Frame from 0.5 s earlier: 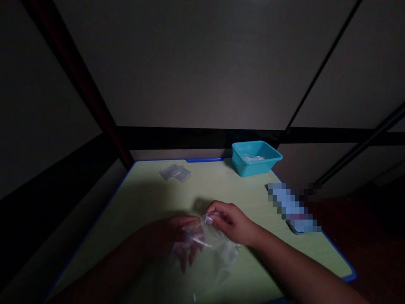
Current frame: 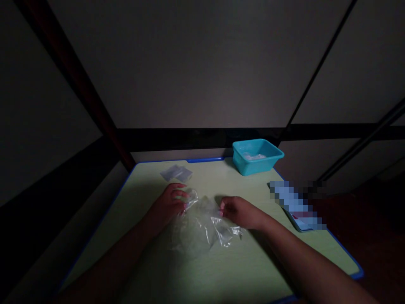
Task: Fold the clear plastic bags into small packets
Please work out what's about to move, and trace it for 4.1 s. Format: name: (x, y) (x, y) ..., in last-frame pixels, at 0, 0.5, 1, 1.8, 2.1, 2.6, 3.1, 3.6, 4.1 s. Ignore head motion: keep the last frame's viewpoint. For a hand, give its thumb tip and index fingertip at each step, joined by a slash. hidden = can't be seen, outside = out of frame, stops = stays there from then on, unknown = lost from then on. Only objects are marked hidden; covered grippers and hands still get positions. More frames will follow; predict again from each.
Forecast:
clear plastic bag: (201, 225) (206, 222) (216, 236) (215, 235) (217, 226) (206, 205) (202, 202) (204, 202) (203, 207)
left hand: (188, 205)/(184, 189) (203, 243)/(207, 206) (207, 248)/(213, 210) (202, 239)/(195, 201) (206, 248)/(210, 207) (203, 223)/(194, 195) (201, 222)/(193, 196) (199, 223)/(192, 194) (196, 221)/(189, 191)
right hand: (219, 214)/(221, 216) (220, 210)/(223, 201) (230, 188)/(227, 179) (226, 189)/(223, 187) (229, 186)/(229, 183) (234, 225)/(231, 218) (217, 226)/(221, 220) (228, 241)/(216, 222) (255, 275)/(229, 241)

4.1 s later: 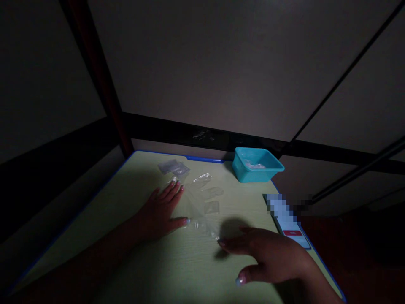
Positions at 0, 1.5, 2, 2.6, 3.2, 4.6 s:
clear plastic bag: (196, 208) (199, 221) (206, 248) (201, 269) (204, 270) (206, 267)
left hand: (187, 220)/(184, 189) (179, 194)/(175, 189) (193, 215)/(187, 211) (197, 225)/(195, 217) (197, 231)/(193, 217) (196, 247)/(209, 216)
right hand: (239, 288)/(218, 248) (208, 303)/(190, 248) (220, 224)/(216, 205) (210, 216)/(213, 204) (215, 220)/(215, 216) (218, 260)/(213, 246)

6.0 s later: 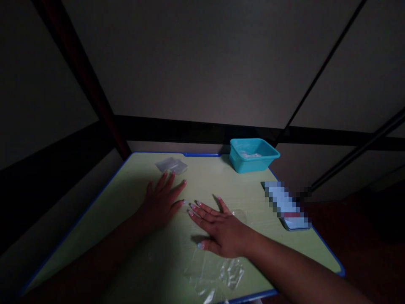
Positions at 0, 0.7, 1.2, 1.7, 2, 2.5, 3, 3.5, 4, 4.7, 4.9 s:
clear plastic bag: (199, 247) (195, 246) (207, 241) (208, 233) (204, 227) (203, 227) (204, 219) (208, 216) (206, 219) (205, 220) (204, 216)
left hand: (180, 199)/(184, 182) (180, 199)/(179, 179) (193, 232)/(202, 198) (193, 230)/(202, 204) (190, 220)/(197, 199) (188, 226)/(197, 200) (188, 219)/(194, 195) unknown
right hand: (199, 249)/(190, 215) (204, 255)/(196, 214) (218, 213)/(208, 194) (218, 203)/(216, 183) (208, 218)/(206, 189) (205, 238)/(198, 208) (217, 209)/(216, 188) (212, 213)/(210, 190) (222, 200)/(221, 182) (234, 263)/(208, 209) (225, 255)/(205, 209)

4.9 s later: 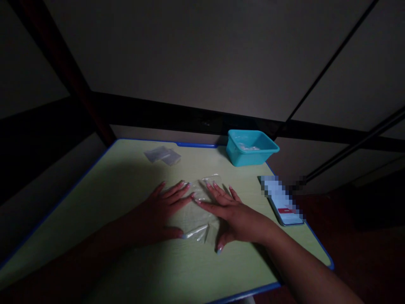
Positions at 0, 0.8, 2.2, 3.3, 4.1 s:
left hand: (184, 238)/(194, 197) (185, 236)/(194, 195) (186, 243)/(200, 203) (183, 241)/(194, 196) (182, 230)/(193, 199)
right hand: (218, 251)/(198, 204) (205, 226)/(208, 228) (212, 202)/(212, 183) (200, 220)/(198, 187) (210, 197)/(213, 173)

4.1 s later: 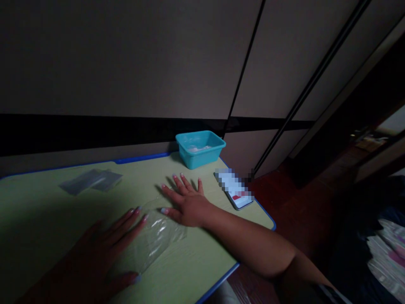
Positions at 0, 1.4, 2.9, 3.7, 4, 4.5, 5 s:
clear plastic bag: (151, 231) (152, 229) (151, 228) (144, 227) (146, 225) (139, 225) (146, 220)
left hand: (135, 266)/(145, 223) (138, 268)/(149, 224) (138, 278)/(154, 231) outside/(168, 262) outside/(168, 251) (150, 296)/(165, 241) (140, 266)/(151, 243)
right hand: (162, 214)/(162, 186) (184, 194)/(186, 194) (183, 223)/(186, 219) (192, 215)/(190, 211) (190, 211)/(190, 206) (175, 240)/(167, 219) (174, 223)/(173, 225)

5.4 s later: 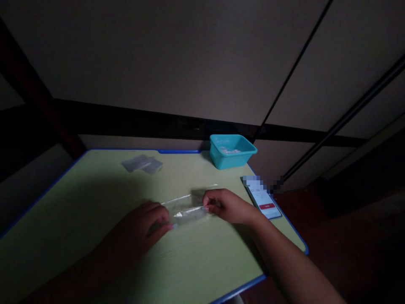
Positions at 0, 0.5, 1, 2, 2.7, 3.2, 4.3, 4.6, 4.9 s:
clear plastic bag: (184, 210) (173, 215) (174, 213) (175, 215) (180, 212) (181, 211) (173, 211) stops
left hand: (173, 224)/(165, 228) (157, 198)/(159, 202) (170, 225)/(168, 212) (159, 207)/(154, 213) (174, 239)/(185, 211) (175, 252)/(190, 214) (152, 207)/(145, 206) (152, 200)/(144, 204) (151, 198)/(145, 201)
right hand: (206, 210)/(206, 212) (199, 205)/(198, 206) (200, 203)/(201, 205) (200, 204)/(198, 206) (200, 203)/(199, 204) stops

